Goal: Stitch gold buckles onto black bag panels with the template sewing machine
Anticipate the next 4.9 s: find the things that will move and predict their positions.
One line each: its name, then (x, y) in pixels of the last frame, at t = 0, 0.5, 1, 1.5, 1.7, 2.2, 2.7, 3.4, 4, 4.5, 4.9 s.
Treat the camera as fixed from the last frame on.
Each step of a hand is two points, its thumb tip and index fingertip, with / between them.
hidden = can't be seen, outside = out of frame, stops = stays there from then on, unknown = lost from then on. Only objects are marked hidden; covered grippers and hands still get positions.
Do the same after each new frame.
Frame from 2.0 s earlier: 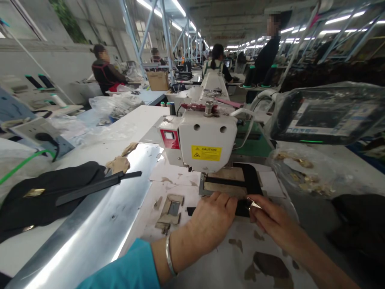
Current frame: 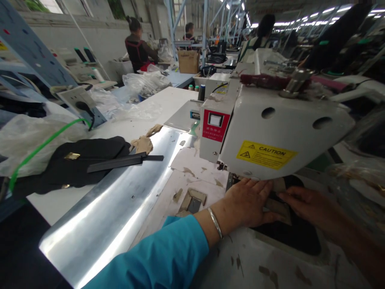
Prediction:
black strap: (274, 195) (273, 194) (265, 192) (272, 195) (266, 193) (265, 193) stops
gold buckle: hidden hidden (297, 207) (295, 206) hidden hidden hidden hidden (288, 205) (301, 197) (302, 196)
left hand: (285, 220)/(270, 183) (283, 218)/(269, 182) (298, 228)/(285, 188) (281, 222)/(271, 185) (268, 220)/(260, 186) (271, 222)/(258, 189) (270, 223)/(256, 190) (257, 217)/(255, 194) (286, 223)/(280, 194) (280, 221)/(275, 194) (280, 220)/(277, 195)
right hand: (278, 193)/(286, 205) (276, 193)/(284, 201) (285, 197)/(297, 207) (283, 196)/(294, 207) (283, 195)/(294, 206) (282, 196)/(293, 206) (282, 195)/(295, 205) (282, 196)/(295, 204) (281, 196)/(294, 206) (283, 195)/(295, 202) (286, 194)/(299, 202)

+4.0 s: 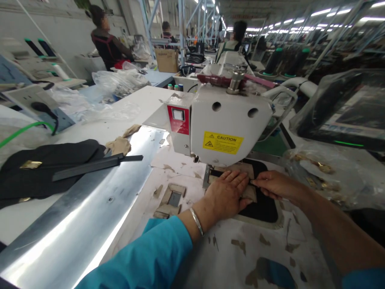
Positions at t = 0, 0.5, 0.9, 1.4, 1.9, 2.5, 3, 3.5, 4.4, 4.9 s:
black strap: (235, 178) (235, 177) (235, 178) (241, 170) (249, 180) (243, 179) stops
gold buckle: (256, 187) (265, 179) (265, 178) (258, 174) (275, 186) hidden hidden hidden hidden hidden
left hand: (253, 201)/(249, 178) (248, 201)/(245, 179) (248, 200)/(246, 179) (247, 194)/(238, 174) (246, 187)/(247, 180) (252, 201)/(240, 180) (251, 199)/(240, 179) (248, 201)/(238, 181) (247, 204)/(239, 181) (248, 203)/(236, 172)
right hand: (250, 181)/(260, 187) (252, 180)/(261, 184) (254, 178)/(262, 182) (250, 168)/(253, 170) (266, 177)/(271, 184) (251, 179)/(261, 187) (250, 180)/(260, 185) (248, 180)/(259, 186) (248, 180)/(260, 182) (248, 181)/(260, 182)

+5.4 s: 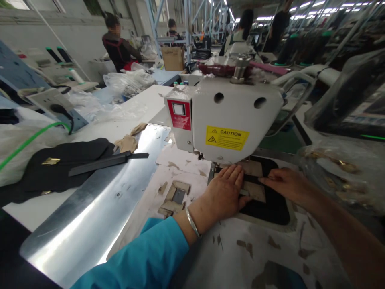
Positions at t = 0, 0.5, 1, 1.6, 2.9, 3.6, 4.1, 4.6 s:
black strap: (248, 178) (242, 176) (240, 176) (239, 175) (240, 175) (242, 176) (244, 178) (231, 174)
gold buckle: hidden hidden (275, 178) (268, 185) (271, 181) (273, 180) (276, 185) hidden
left hand: (252, 198)/(244, 172) (264, 203)/(259, 175) (264, 203)/(258, 174) (262, 202)/(257, 173) (261, 202)/(259, 176) (257, 206)/(250, 180) (241, 203)/(229, 175) (225, 212)/(226, 191)
right hand: (259, 179)/(274, 187) (262, 179)/(272, 186) (263, 181)/(270, 183) (264, 178)/(269, 177) (261, 182)/(270, 181) (261, 179)/(268, 180) (264, 181)/(264, 182) (248, 176)/(252, 177)

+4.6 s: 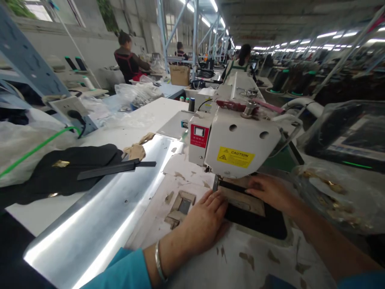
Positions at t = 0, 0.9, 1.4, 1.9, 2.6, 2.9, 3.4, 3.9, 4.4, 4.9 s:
black strap: (233, 187) (232, 187) (227, 186) (228, 186) (227, 182) (229, 185) (247, 191) (243, 190) (242, 189) (239, 189)
left hand: (228, 224)/(229, 204) (226, 220)/(229, 203) (226, 218)/(228, 203) (226, 217)/(228, 203) (226, 217)/(228, 203) (227, 221)/(229, 203) (237, 201)/(245, 197) (251, 201)/(258, 200) (255, 204)/(258, 203) (266, 209)/(263, 201)

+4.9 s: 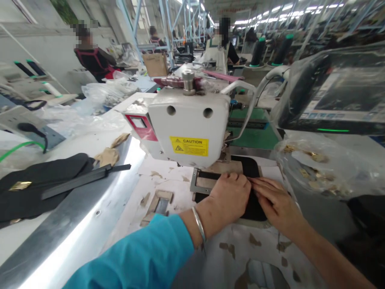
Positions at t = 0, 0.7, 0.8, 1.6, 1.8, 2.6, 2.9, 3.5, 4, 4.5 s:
black bag panel: (244, 191) (244, 191) (244, 191) (202, 190) (192, 186) (219, 186) (231, 186) (231, 188) (233, 182) (255, 242)
black strap: (220, 177) (221, 179) (221, 180) (190, 174) (182, 172) (204, 172) (216, 174) (220, 176) (221, 175) (247, 254)
gold buckle: hidden hidden hidden hidden hidden hidden hidden hidden (252, 177) (247, 200)
left hand: (247, 193)/(244, 185) (213, 202)/(208, 183) (213, 202)/(208, 183) (176, 181)/(176, 179) (165, 178)/(169, 175) (179, 189)/(185, 179) (180, 192)/(187, 184) (193, 215)/(199, 204) (199, 204)/(195, 210) outside
right hand: (261, 192)/(245, 181) (259, 197)/(245, 185) (259, 197)/(244, 185) (223, 189)/(211, 179) (214, 185)/(200, 177) (243, 184)/(228, 174) (256, 188)/(239, 176) (261, 198)/(247, 184) (274, 194)/(268, 184) (286, 238)/(278, 230)

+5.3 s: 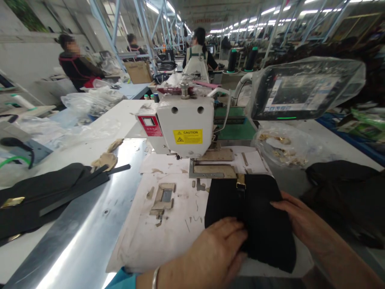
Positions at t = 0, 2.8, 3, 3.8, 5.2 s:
black bag panel: (251, 218) (265, 224) (263, 225) (268, 230) (262, 230)
black strap: (242, 210) (245, 224) (245, 224) (259, 231) (257, 226)
gold buckle: (241, 182) (242, 182) (241, 183) (248, 191) (247, 192)
left hand: (246, 255)/(250, 233) (245, 208)/(237, 193) (245, 210)/(236, 193) (240, 212)/(245, 211) (245, 206)/(240, 204)
right hand: (272, 202)/(264, 196) (280, 208)/(273, 211) (276, 208)/(270, 211) (286, 197)/(280, 184) (264, 208)/(255, 202)

